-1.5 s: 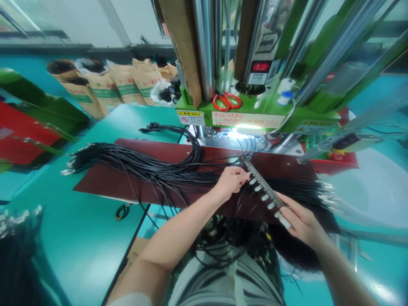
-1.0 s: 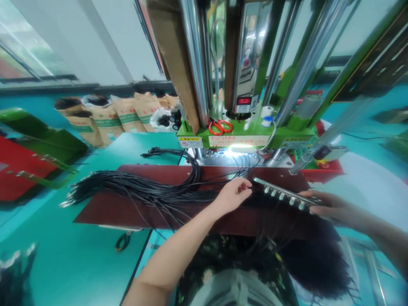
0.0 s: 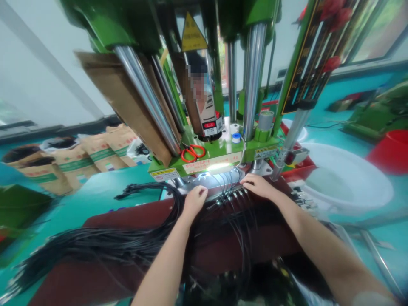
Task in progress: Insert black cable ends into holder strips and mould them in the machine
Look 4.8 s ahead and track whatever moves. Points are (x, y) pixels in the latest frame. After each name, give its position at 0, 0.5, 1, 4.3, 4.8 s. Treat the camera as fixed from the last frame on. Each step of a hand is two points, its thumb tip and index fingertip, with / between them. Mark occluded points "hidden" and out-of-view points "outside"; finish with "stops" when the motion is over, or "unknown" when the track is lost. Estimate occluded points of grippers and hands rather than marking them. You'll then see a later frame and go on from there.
bunch of black cables: (241, 225) (243, 229) (243, 231) (236, 235) (236, 235)
bunch of black cables: (224, 181) (224, 181) (224, 181) (234, 189) (239, 206)
left hand: (206, 190)/(208, 192) (207, 194)/(209, 196) (207, 195)/(209, 196) (232, 174)/(239, 173) (239, 189)/(240, 195)
right hand: (244, 183)/(241, 185) (244, 183)/(240, 185) (244, 183)/(240, 185) (229, 145)/(228, 146) (238, 153)/(238, 158)

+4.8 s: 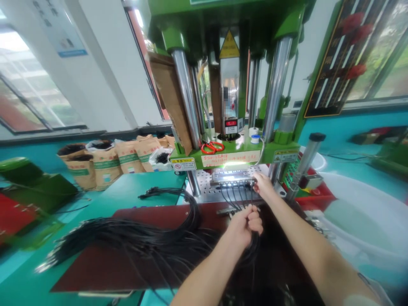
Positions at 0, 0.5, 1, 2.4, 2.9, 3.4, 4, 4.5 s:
metal holder strip: (235, 184) (247, 190) (246, 197) (247, 196) (247, 196) hidden hidden hidden
bunch of black cables: (254, 259) (254, 259) (254, 259) (245, 214) (228, 191) (230, 195) (232, 200) (231, 200)
bunch of black cables: (252, 221) (181, 212) (160, 192) (174, 190) hidden hidden hidden hidden
left hand: (253, 205)/(254, 209) (174, 188)/(174, 199) (158, 187)/(160, 189) (252, 212)/(255, 218) (233, 185)/(235, 189) (225, 177)/(225, 181) (219, 182)/(220, 178) (226, 178)/(224, 179)
right hand: (252, 172)/(252, 176) (265, 179)/(265, 183) (271, 198)/(267, 196) unknown

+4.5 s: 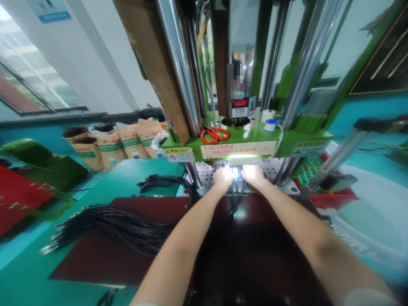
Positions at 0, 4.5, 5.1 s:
bunch of black cables: (235, 197) (235, 214) (235, 214)
left hand: (230, 171)/(228, 170) (181, 273)/(176, 266) (180, 276)/(175, 266)
right hand: (242, 170)/(243, 170) (320, 260)/(322, 243) (328, 266)/(326, 254)

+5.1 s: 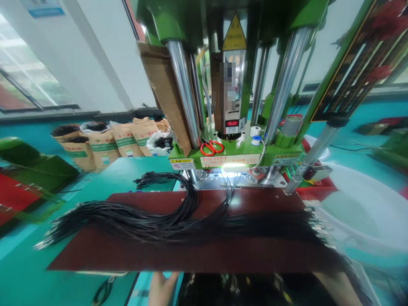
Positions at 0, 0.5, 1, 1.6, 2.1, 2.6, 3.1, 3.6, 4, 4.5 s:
bunch of black cables: hidden hidden hidden hidden (252, 213) (251, 206) (288, 296) (290, 285) (281, 284) (243, 297)
left hand: (177, 264)/(172, 257) (178, 265)/(173, 256) (178, 263)/(171, 252) (248, 235)/(247, 215) (251, 215)/(247, 219) (246, 213)/(242, 220) outside (296, 288)/(284, 290) (291, 279)/(287, 264) (224, 251)/(227, 269)
right hand: (311, 248)/(309, 238) (307, 257)/(310, 245) (307, 260)/(309, 255) (317, 267)/(313, 258) (328, 282)/(316, 259) (311, 272)/(292, 235) (278, 262)/(262, 272) (292, 233)/(280, 234) (297, 239)/(289, 248) (306, 223)/(298, 232)

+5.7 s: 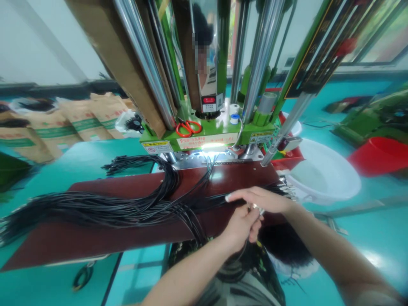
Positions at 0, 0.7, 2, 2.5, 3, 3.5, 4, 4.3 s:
metal holder strip: hidden (234, 174) (245, 182) (245, 182) (245, 184) (247, 180) stops
bunch of black cables: (241, 251) (224, 231) (233, 240) (233, 242) (233, 238) (240, 238) stops
left hand: (259, 203)/(258, 215) (228, 191)/(225, 197) (243, 196)/(241, 202) (253, 199)/(247, 207) (239, 191)/(239, 198) (252, 200)/(242, 204) stops
right hand: (240, 190)/(228, 195) (247, 185)/(246, 186) (254, 195)/(247, 188) (256, 198)/(249, 189) (255, 196)/(247, 186) (259, 198)/(249, 186) stops

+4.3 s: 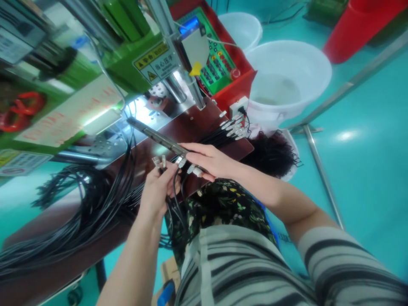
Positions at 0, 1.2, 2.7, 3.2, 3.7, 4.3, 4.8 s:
metal holder strip: (164, 141) (175, 144) (173, 150) (172, 154) (173, 150) (174, 157) (171, 156)
bunch of black cables: (175, 208) (175, 208) (170, 208) (172, 208) (168, 209) stops
left hand: (179, 164)/(176, 172) (169, 156)/(173, 167) (158, 160)/(163, 173) (151, 163)/(158, 162) (141, 161)/(153, 171) (137, 161)/(151, 176) (132, 161)/(140, 174)
right hand: (187, 156)/(176, 146) (185, 154)/(185, 145) (181, 160)/(185, 150) (181, 164)/(184, 152) (183, 162)/(185, 151) (186, 168)/(187, 155) (181, 165)/(184, 155)

